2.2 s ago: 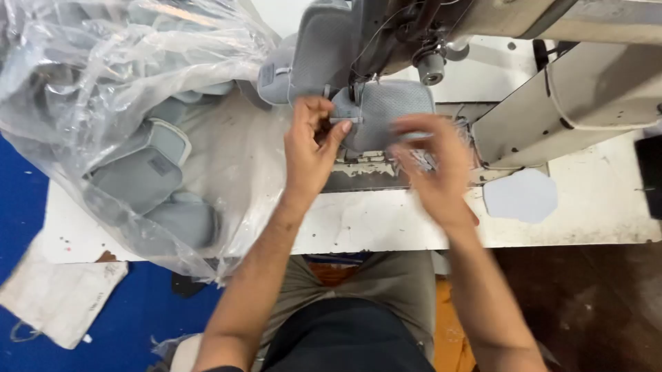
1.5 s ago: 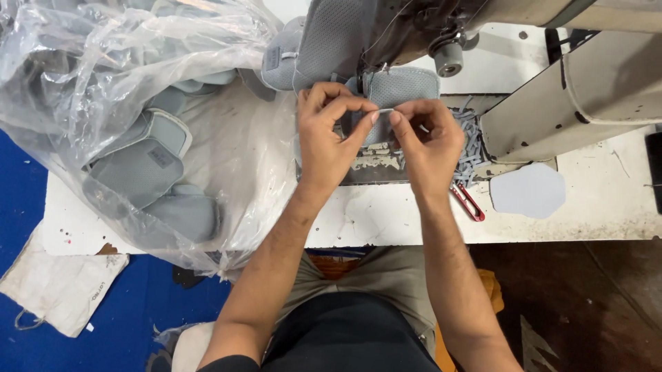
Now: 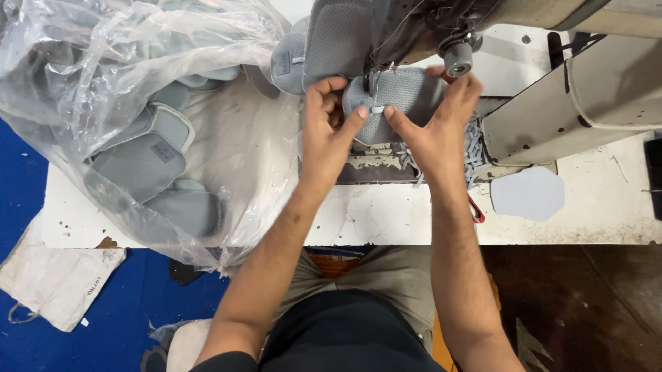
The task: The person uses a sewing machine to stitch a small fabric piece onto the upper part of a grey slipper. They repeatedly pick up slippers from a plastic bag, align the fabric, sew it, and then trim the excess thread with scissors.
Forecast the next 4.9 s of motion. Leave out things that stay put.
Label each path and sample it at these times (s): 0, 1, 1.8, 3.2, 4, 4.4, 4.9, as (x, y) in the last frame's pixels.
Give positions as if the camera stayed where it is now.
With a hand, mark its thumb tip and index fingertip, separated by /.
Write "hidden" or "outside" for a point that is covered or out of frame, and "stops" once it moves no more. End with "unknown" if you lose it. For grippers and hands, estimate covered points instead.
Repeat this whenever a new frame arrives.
grey mesh slipper upper: (395, 103) (385, 94) (383, 86) (352, 61) stops
small grey fabric strip: (378, 110) (359, 91) (359, 83) hidden hidden hidden hidden
dark metal bobbin cover: hidden hidden hidden (391, 95) (381, 94) (399, 93) (422, 92)
left hand: (364, 108)/(343, 82) (346, 89)/(323, 79) (322, 93)/(315, 89) (350, 218)/(345, 209) (351, 221)/(346, 218) stops
right hand: (387, 112)/(428, 80) (611, 142)/outside (623, 137)/(643, 109) (407, 90)/(401, 94) (409, 82)/(406, 70) (444, 77)/(465, 44) (402, 72)/(395, 89)

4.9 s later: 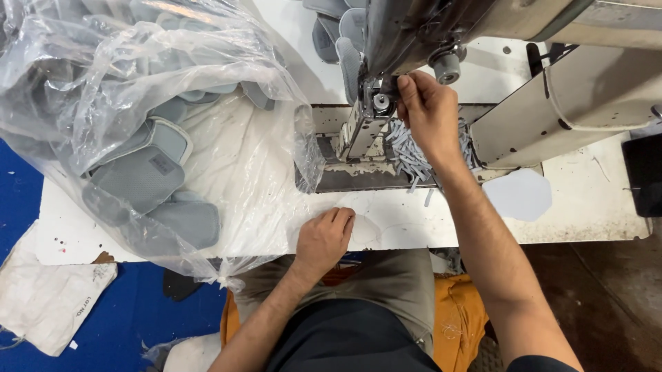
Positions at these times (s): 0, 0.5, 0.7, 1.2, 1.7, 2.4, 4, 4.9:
dark metal bobbin cover: (419, 96) (439, 95) (372, 190) stops
left hand: (353, 220)/(348, 218) (352, 221)/(348, 218) (353, 222)/(350, 219) (361, 233)/(355, 224) (364, 234)/(356, 228) (363, 231)/(355, 225) (354, 222)/(348, 221) (358, 227)/(353, 224)
right hand: (399, 78)/(393, 94) (422, 104)/(424, 104) (371, 203)/(372, 193) (635, 127)/(626, 121) (615, 112)/(607, 117) (620, 101)/(615, 88) (593, 87)/(589, 91) (615, 115)/(613, 122)

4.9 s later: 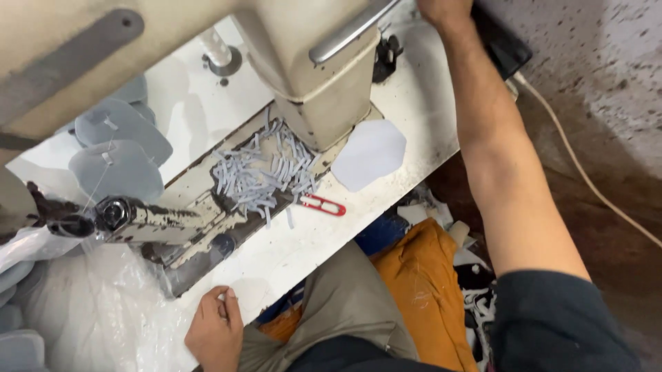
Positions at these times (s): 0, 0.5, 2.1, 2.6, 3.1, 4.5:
left hand: (229, 291)/(224, 291) (224, 293)/(220, 295) (223, 289)/(219, 290) (220, 289)/(218, 288) (249, 281)/(246, 275) (255, 285)/(261, 285)
right hand: (413, 2)/(418, 10) (378, 26)/(374, 24) outside/(428, 2) (383, 5)/(385, 15) (433, 13)/(426, 29) (403, 19)/(399, 10)

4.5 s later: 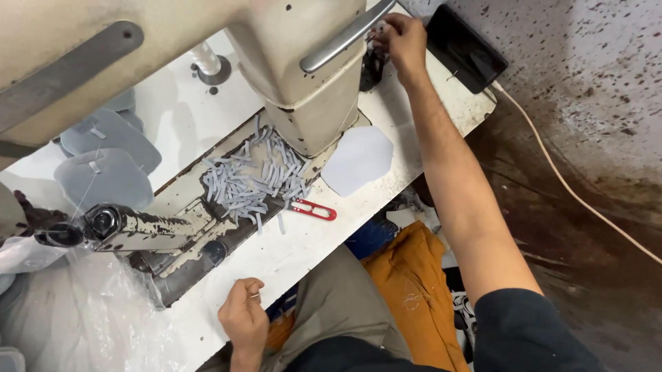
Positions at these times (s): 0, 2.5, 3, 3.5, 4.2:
right hand: (387, 27)/(382, 18) (377, 28)/(383, 21) (382, 39)/(386, 39) (401, 48)/(393, 56) (403, 48)/(380, 51)

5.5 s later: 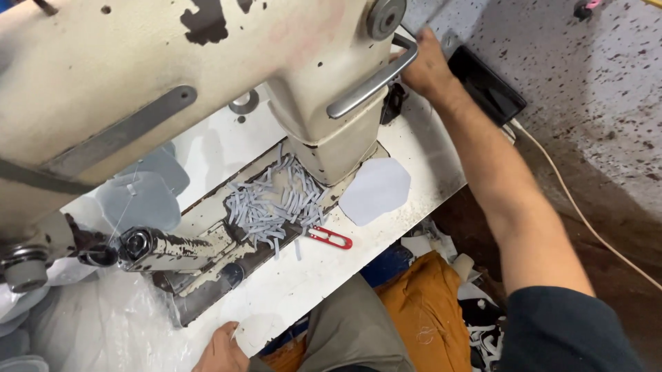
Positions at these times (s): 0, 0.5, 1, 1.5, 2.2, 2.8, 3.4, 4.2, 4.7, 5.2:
red thread snips: (328, 238) (328, 238) (328, 238) (328, 238) (328, 238) (328, 238) (328, 238) (328, 238) (323, 234) (400, 69)
tangled wad of pale thread: hidden hidden hidden hidden hidden hidden hidden hidden outside (205, 359)
left hand: (231, 332)/(232, 325) (228, 328)/(230, 322) (227, 327)/(229, 321) (231, 324)/(231, 319) (233, 326)/(231, 320) (233, 333)/(234, 322) (235, 333)/(233, 324) (245, 328)/(248, 318) outside unknown
right hand: (405, 52)/(396, 54) (404, 67)/(391, 66) (401, 60)/(385, 61) (403, 46)/(395, 46) (411, 70)/(394, 68) (409, 59)/(413, 52) (399, 75)/(392, 70) outside (332, 232)/(327, 224) (395, 73)/(404, 67)

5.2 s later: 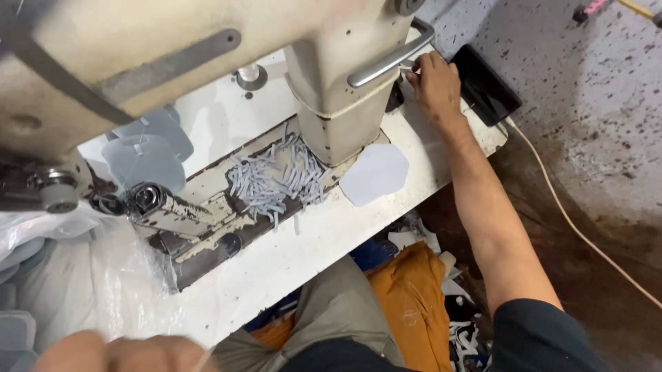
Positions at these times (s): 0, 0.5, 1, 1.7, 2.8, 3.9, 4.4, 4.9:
metal bobbin wound with thread: hidden hidden (188, 238) (178, 225) (158, 173) (165, 185) stops
red thread snips: (414, 68) (327, 212) (262, 217) hidden hidden (309, 222) (239, 246) (292, 222)
tangled wad of pale thread: (201, 333) (215, 312) (149, 245) (100, 309) outside hidden hidden hidden
right hand: (409, 71)/(418, 67) (332, 211)/(335, 196) (192, 246)/(193, 231) (184, 229)/(170, 216) (155, 174)/(158, 165) (320, 224)/(313, 207) (248, 233)/(243, 245) (283, 221)/(287, 211)

